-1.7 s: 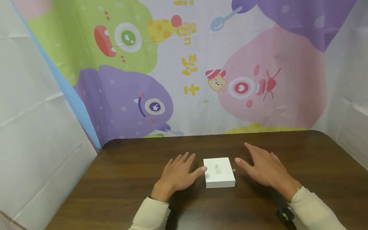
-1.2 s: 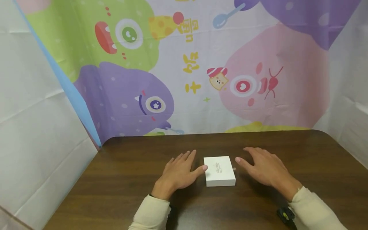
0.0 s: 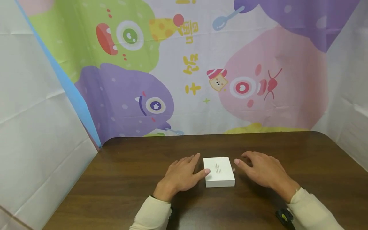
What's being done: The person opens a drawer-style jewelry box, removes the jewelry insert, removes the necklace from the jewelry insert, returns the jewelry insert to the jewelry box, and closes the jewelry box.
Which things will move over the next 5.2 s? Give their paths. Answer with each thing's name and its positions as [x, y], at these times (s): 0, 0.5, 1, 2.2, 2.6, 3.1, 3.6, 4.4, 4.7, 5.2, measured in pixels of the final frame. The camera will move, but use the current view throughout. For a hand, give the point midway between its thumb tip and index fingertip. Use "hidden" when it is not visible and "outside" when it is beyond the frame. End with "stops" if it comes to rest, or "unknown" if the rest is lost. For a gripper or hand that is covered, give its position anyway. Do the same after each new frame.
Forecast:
left hand: [201, 159] [203, 161] [205, 162] [209, 168] stops
right hand: [234, 156] [234, 157] [233, 157] [231, 158] [231, 158] [230, 162] [230, 165] stops

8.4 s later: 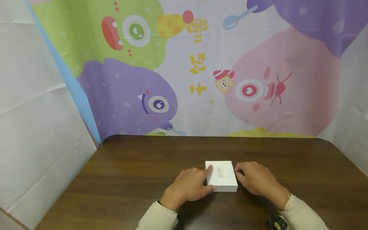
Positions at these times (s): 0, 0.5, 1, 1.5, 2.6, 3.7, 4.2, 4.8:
right hand: [231, 171] [233, 172] [232, 171] [234, 172] [237, 172] [240, 171] stops

